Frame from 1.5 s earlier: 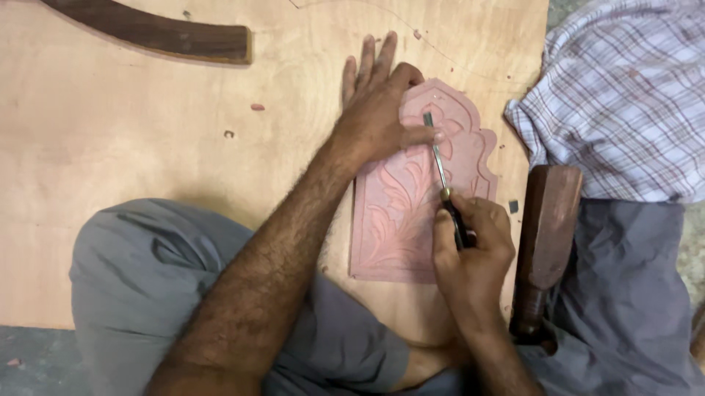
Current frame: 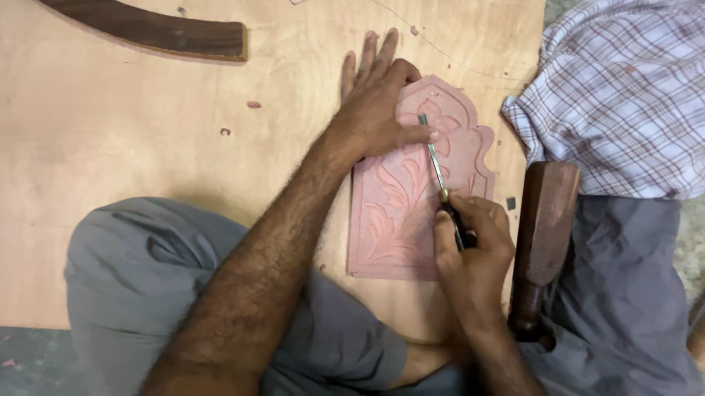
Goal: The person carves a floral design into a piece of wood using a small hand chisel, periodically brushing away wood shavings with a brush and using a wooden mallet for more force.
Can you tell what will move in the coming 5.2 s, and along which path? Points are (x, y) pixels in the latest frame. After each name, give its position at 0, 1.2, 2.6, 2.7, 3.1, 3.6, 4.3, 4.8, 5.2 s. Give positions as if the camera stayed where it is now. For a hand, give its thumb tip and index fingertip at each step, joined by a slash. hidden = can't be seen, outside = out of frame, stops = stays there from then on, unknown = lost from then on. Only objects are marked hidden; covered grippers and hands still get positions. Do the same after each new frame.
small black-handled chisel: (444, 196) (436, 197) (448, 197) (447, 198) (452, 193) (458, 187) (491, 171) (460, 182) (478, 175)
left hand: (429, 141)/(412, 83) (424, 122)/(409, 82) (432, 92)/(411, 81) (437, 99)/(412, 81) (442, 136)/(411, 80) (442, 131)/(413, 79) (431, 108)/(406, 78) (435, 117)/(409, 69) (421, 88)/(404, 74)
right hand: (443, 215)/(450, 198) (435, 219)/(443, 201) (445, 217)/(455, 199) (443, 219)/(453, 201) (449, 214)/(457, 198) (457, 208)/(462, 188) (491, 190)/(503, 172) (465, 201)/(471, 184) (481, 192)/(485, 178)

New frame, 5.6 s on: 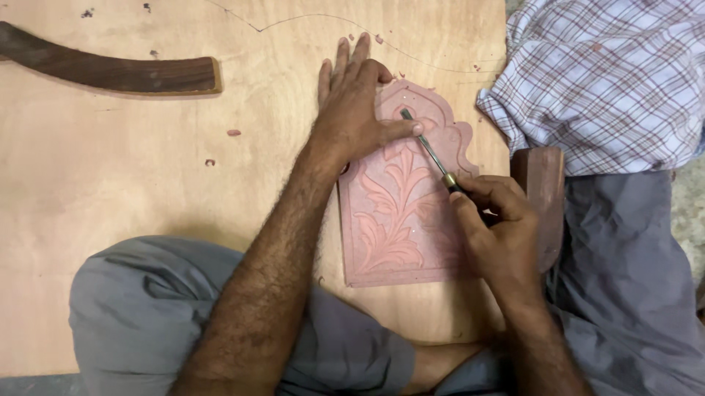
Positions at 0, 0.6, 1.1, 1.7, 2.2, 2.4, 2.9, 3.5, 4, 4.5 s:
small black-handled chisel: (449, 180) (456, 167) (450, 166) (489, 148) (487, 151) (501, 145) outside outside hidden hidden
left hand: (418, 132)/(385, 84) (415, 126)/(384, 80) (412, 126)/(378, 79) (391, 87)/(373, 77) (371, 60)/(354, 51) (385, 70)/(375, 56) (369, 130)/(364, 99) (348, 278)/(338, 244) (322, 300)/(316, 280) (317, 275)/(308, 259)
right hand: (458, 197)/(459, 183) (465, 180)/(467, 166) (459, 181)/(463, 166) (495, 165)/(500, 155) (496, 167)/(502, 156) (509, 160)/(514, 151) outside outside outside (590, 383)/(600, 364)

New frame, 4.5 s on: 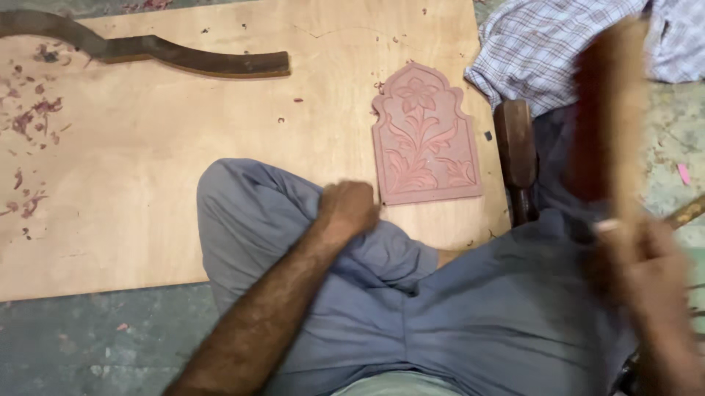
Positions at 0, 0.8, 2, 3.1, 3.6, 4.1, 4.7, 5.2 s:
wooden brush with red bristles: (614, 126) (361, 154) (487, 143) (333, 79) outside outside (679, 167) (679, 167)
left hand: (373, 207)/(365, 201) (317, 128)/(316, 127) (307, 123)/(309, 124) (310, 121)/(314, 123) (317, 127)/(321, 127) (348, 157)/(343, 152) (536, 273)/(527, 257) (549, 257)/(529, 256)
right hand: (595, 245)/(602, 240) (426, 170)/(421, 167) (499, 204)/(504, 201) (394, 121)/(392, 117) (588, 79)/(604, 82) (677, 176)/outside (591, 235)/(604, 224) (646, 260)/(647, 248)

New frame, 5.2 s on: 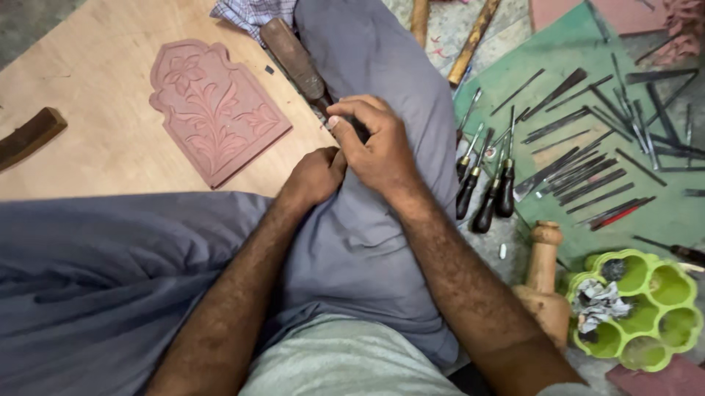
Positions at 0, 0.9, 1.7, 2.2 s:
left hand: (344, 155)/(339, 162) (272, 257)/(258, 249) (172, 231)/(183, 211) outside
right hand: (335, 124)/(333, 111) (428, 159)/(430, 150) (217, 102)/(215, 96) (220, 96)/(226, 95)

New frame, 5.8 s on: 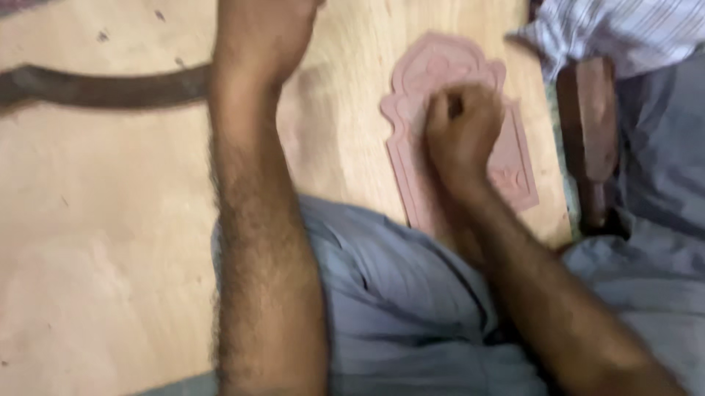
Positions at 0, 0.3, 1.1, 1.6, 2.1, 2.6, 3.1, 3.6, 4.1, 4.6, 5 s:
right hand: (436, 102)/(445, 107) (435, 97)/(442, 100) (442, 88)/(447, 92) (434, 102)/(440, 102) (432, 96)/(441, 98) (454, 81)/(456, 85) (445, 95)/(453, 98) (441, 90)/(449, 95) (439, 93)/(447, 95) (441, 98)/(450, 99) (450, 80)/(455, 83)

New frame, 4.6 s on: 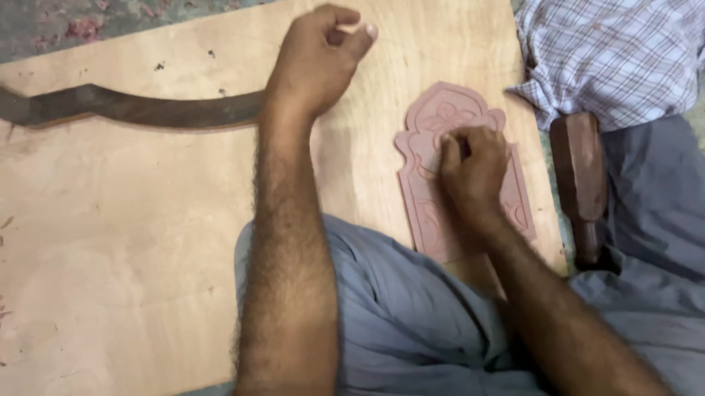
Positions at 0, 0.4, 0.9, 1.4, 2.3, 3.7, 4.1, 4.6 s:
left hand: (371, 25)/(353, 20) (370, 17)/(356, 5) (376, 16)/(356, 5) (377, 19)/(357, 18) (381, 30)/(361, 23) (408, 49)/outside outside outside/(320, 2)
right hand: (448, 134)/(456, 136) (455, 120)/(460, 123) (444, 135)/(452, 138) (448, 127)/(456, 128) (447, 130)/(454, 133) (506, 154)/(512, 153) (475, 120)/(481, 117) (467, 119)/(469, 119)

